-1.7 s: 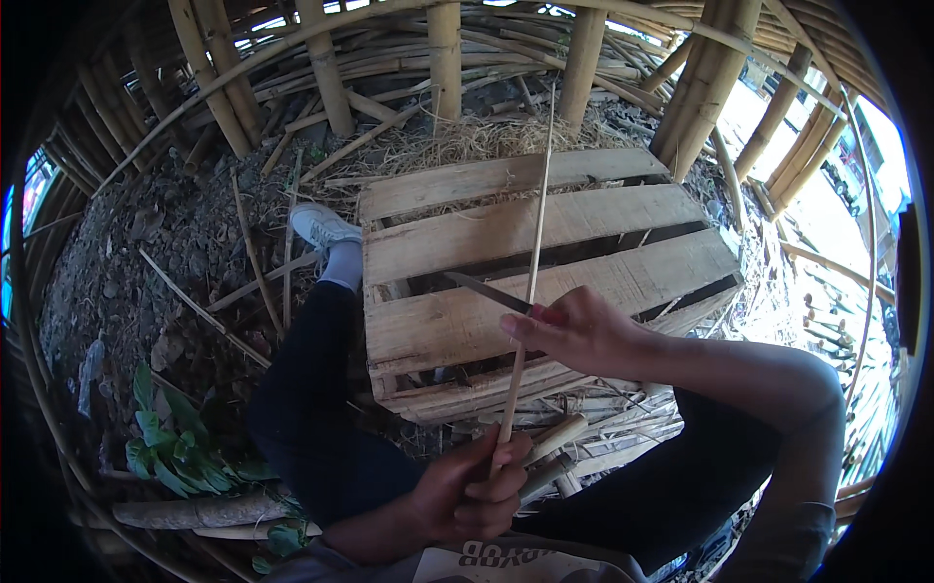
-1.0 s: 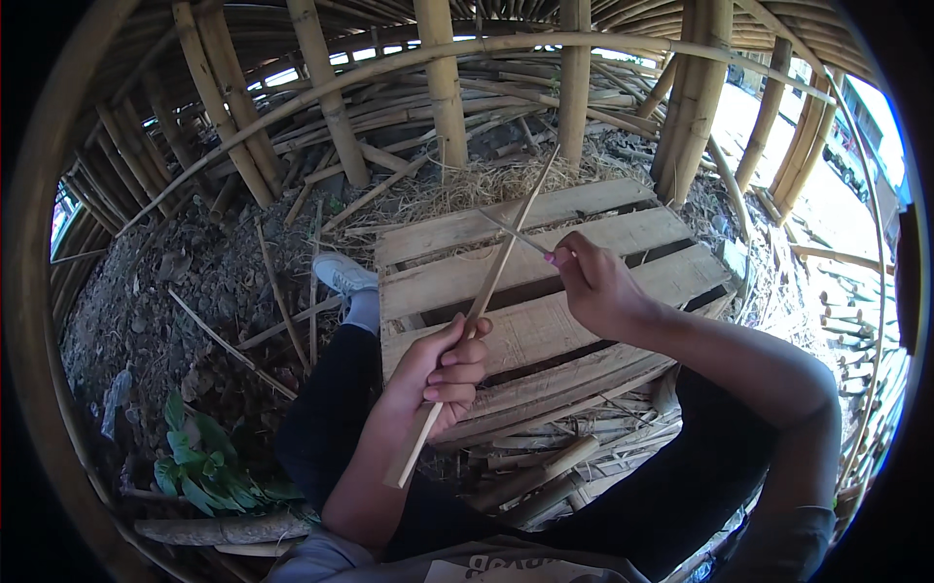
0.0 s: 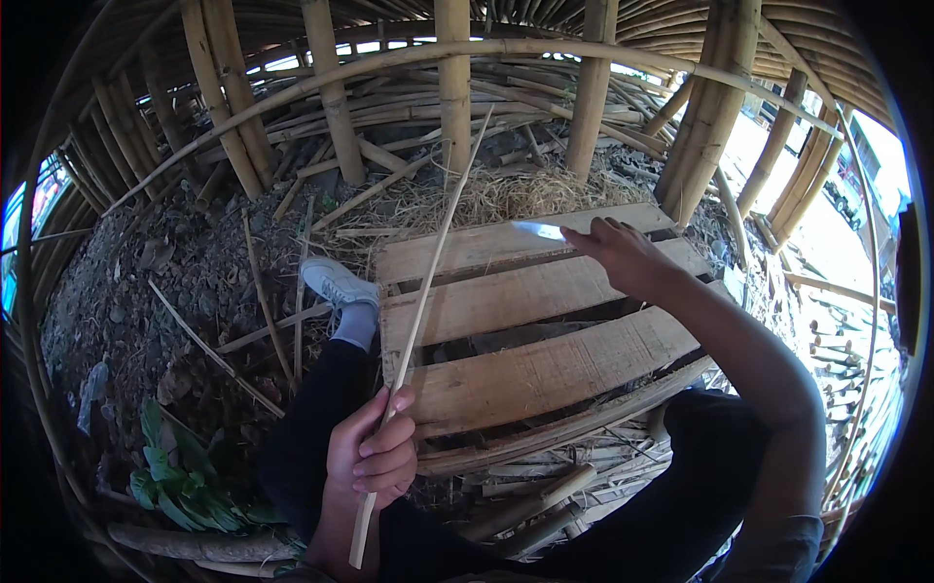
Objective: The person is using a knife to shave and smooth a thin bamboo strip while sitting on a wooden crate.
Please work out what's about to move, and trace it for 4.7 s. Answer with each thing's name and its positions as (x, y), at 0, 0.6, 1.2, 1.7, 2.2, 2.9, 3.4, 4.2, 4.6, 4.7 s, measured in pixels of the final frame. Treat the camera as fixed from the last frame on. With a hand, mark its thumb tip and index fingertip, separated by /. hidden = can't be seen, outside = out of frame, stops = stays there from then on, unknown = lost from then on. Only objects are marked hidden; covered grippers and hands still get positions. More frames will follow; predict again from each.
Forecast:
thin bamboo strip: (417, 318) (517, 353) (544, 372) (535, 377) (527, 376) (526, 373) (534, 375) stops
knife with pink handle: (562, 235) (503, 398) (508, 451) (522, 431) (517, 443) (525, 393) (527, 412) (548, 340) (541, 349) (519, 421)
left hand: (385, 393)/(395, 404) (469, 430)/(476, 455) (502, 450)/(501, 474) (491, 442)/(501, 469) (500, 443)/(509, 474) (491, 438)/(504, 476) (490, 441)/(504, 485) (493, 450)/(486, 476) (489, 451)/(478, 476) (490, 452)/(478, 478)
right hand: (605, 253)/(575, 223) (532, 404)/(552, 400) (533, 456)/(553, 440) (541, 422)/(563, 421) (542, 424)/(559, 427) (540, 375)/(570, 388) (553, 389)/(577, 397) (563, 356)/(576, 361) (560, 363)/(574, 363) (547, 384)/(565, 386)

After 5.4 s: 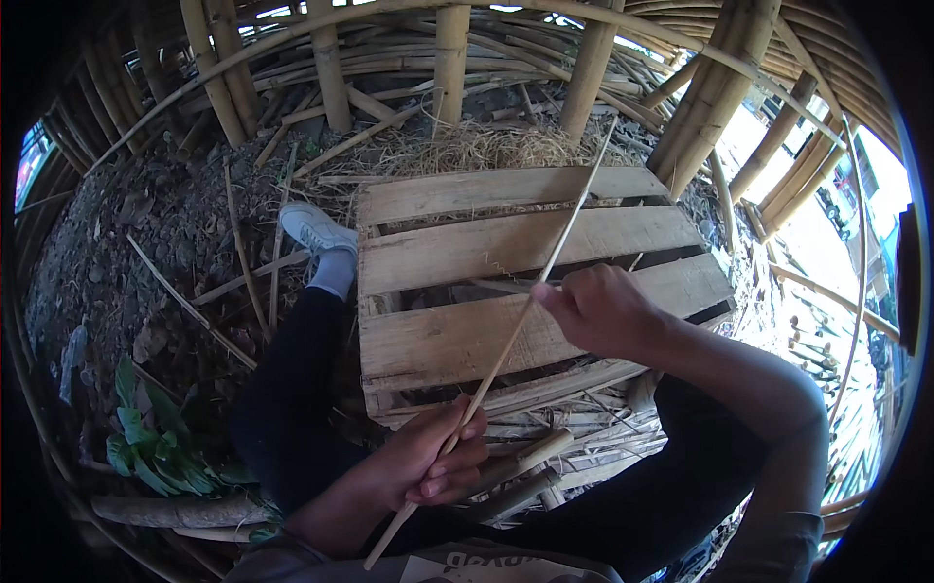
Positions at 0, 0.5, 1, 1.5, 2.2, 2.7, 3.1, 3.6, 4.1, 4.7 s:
knife with pink handle: (528, 290) (494, 404) (523, 328) (503, 361) (516, 326) (511, 335) (528, 291) (515, 308) (477, 387) (568, 247)
left hand: (461, 394)/(468, 435) (476, 409)/(481, 440) (476, 404)/(486, 448) (460, 400)/(467, 438) (457, 391)/(467, 430) (459, 399)/(463, 437) (453, 398)/(459, 434) (446, 397)/(439, 421) (444, 393)/(441, 427) (454, 397)/(455, 435)
right hand: (547, 295)/(574, 309) (509, 413)/(537, 406) (536, 344)/(560, 347) (519, 363)/(548, 358) (516, 352)/(549, 347) (527, 330)/(550, 327) (538, 298)/(558, 302) (528, 320)/(547, 325) (503, 371)/(529, 364) (565, 266)/(590, 275)

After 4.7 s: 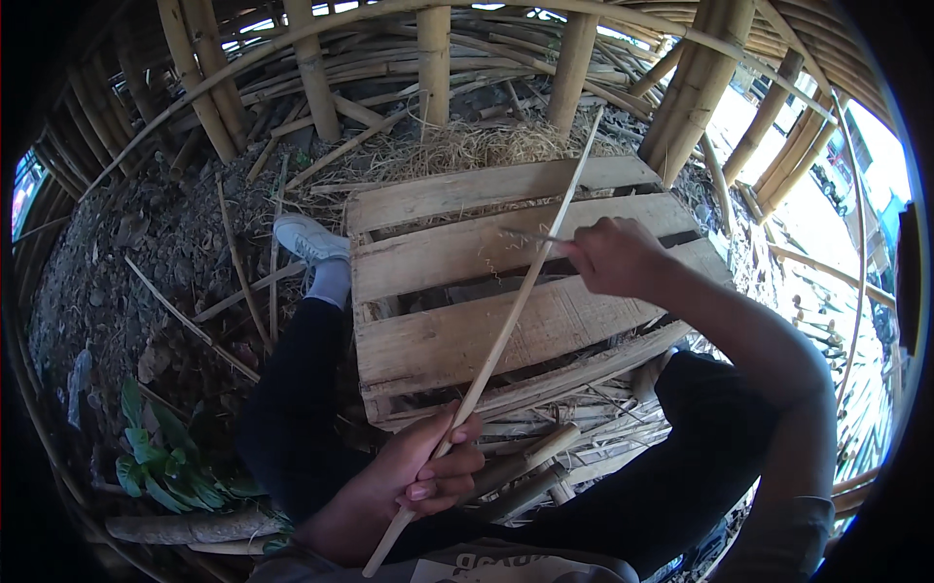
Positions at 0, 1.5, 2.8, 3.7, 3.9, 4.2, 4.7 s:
knife with pink handle: (556, 242) (509, 354) (551, 232) (610, 177) (564, 245) (531, 282) (551, 236)
left hand: (450, 400)/(453, 437) (457, 409)/(446, 441) (455, 402)/(439, 427) (452, 401)/(439, 431) (446, 407)/(428, 431) (457, 410)/(438, 433) (459, 407)/(443, 432)
right hand: (554, 261)/(581, 268) (530, 341)/(557, 335) (550, 256)/(561, 254) (601, 195)/(624, 205) (575, 248)/(596, 255) (544, 294)/(563, 292) (550, 259)/(567, 261)

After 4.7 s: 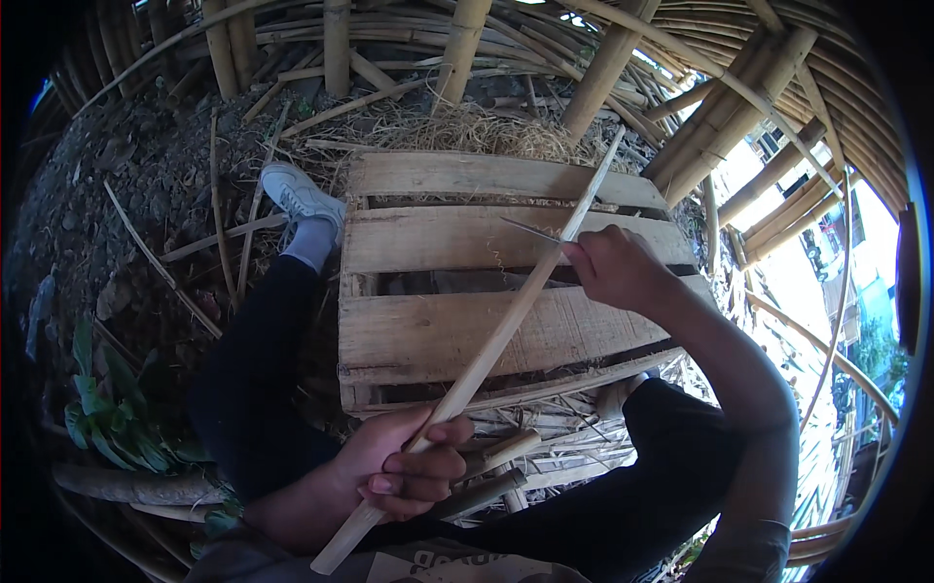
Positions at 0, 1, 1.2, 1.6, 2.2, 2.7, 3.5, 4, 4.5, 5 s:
thin bamboo strip: (504, 334) (489, 320) (488, 333) (490, 333) (504, 339) (509, 332) (513, 336) (507, 342) (501, 343) (498, 339)
knife with pink handle: (558, 240) (498, 334) (508, 322) (534, 271) (621, 208) (573, 240) (538, 307) (522, 355) (483, 426) (483, 415)
left hand: (439, 405)/(423, 433) (430, 404)/(412, 433) (436, 407)/(414, 435) (434, 406)/(412, 432) (440, 407)/(419, 439) (440, 402)/(433, 443) (453, 403)/(461, 447) (460, 405)/(470, 444) (457, 403)/(480, 448) (456, 401)/(474, 453)
right hand: (553, 264)/(566, 269) (516, 346)/(539, 345) (528, 319)/(554, 320) (548, 274)/(566, 282) (613, 208)/(634, 233) (567, 259)/(585, 273) (547, 327)/(574, 333) (541, 359)/(548, 351) (486, 439)/(499, 414) (487, 422)/(515, 399)

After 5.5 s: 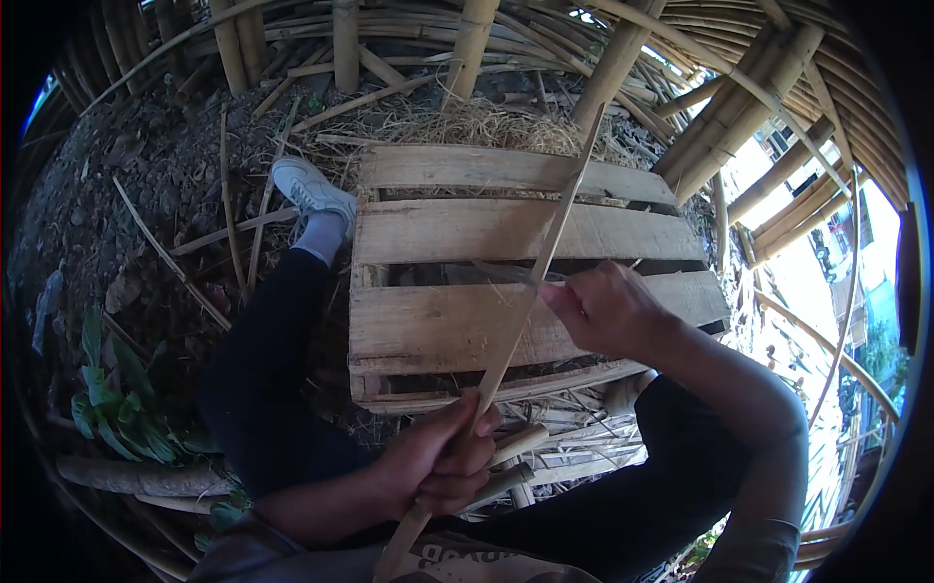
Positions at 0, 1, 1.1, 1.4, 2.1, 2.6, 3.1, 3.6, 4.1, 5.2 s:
thin bamboo strip: (514, 329) (485, 327) (487, 326) (491, 325) (493, 320) (501, 314) (500, 325) (501, 330) (435, 308) (379, 283)
knife with pink handle: (536, 283) (506, 293) (484, 328) (528, 264) (506, 290) (516, 297) (535, 263) (505, 302) (533, 286) (572, 318)
left hand: (466, 391)/(483, 430) (442, 387)/(436, 417) (444, 388)/(438, 417) (441, 387)/(437, 420) (447, 396)/(430, 425) (441, 382)/(442, 428) (443, 388)/(448, 437) (456, 385)/(477, 418) (394, 350)/(417, 366) (344, 323)/(363, 332)
right hand: (544, 299)/(576, 310) (527, 287)/(571, 309) (513, 311)/(561, 330) (524, 284)/(572, 316) (518, 297)/(566, 323) (502, 319)/(556, 342) (536, 274)/(579, 301) (492, 333)/(520, 352) (575, 310)/(553, 276) (596, 360)/(585, 314)

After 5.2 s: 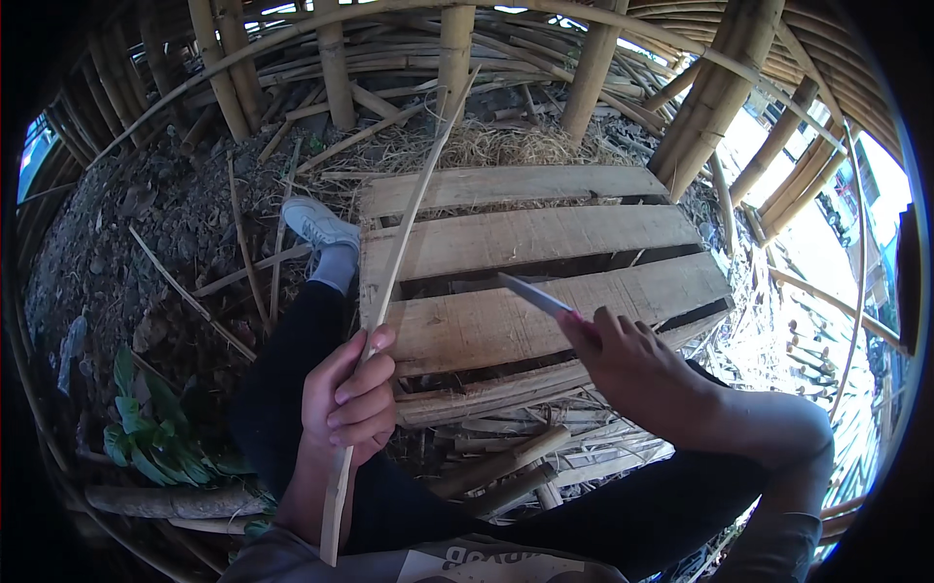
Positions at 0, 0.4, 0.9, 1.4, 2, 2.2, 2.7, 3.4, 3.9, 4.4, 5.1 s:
thin bamboo strip: (384, 299) (384, 295) (390, 298) (396, 300) (418, 313) (415, 311) (402, 284) (426, 294) (486, 319) (413, 290) (510, 326)
knife with pink handle: (565, 313) (530, 325) (522, 323) (599, 234) (632, 219) (551, 219) (612, 190) (552, 261) (691, 202) (611, 288) (572, 278)
right hand: (593, 350)/(575, 308) (572, 362)/(556, 322) (556, 355)/(534, 322) (622, 265)/(613, 233) (640, 246)/(624, 216) (589, 245)/(566, 214) (607, 215)/(600, 196) (594, 279)/(575, 250) (706, 243)/(694, 204) (656, 340)/(650, 294) (583, 302)/(596, 298)

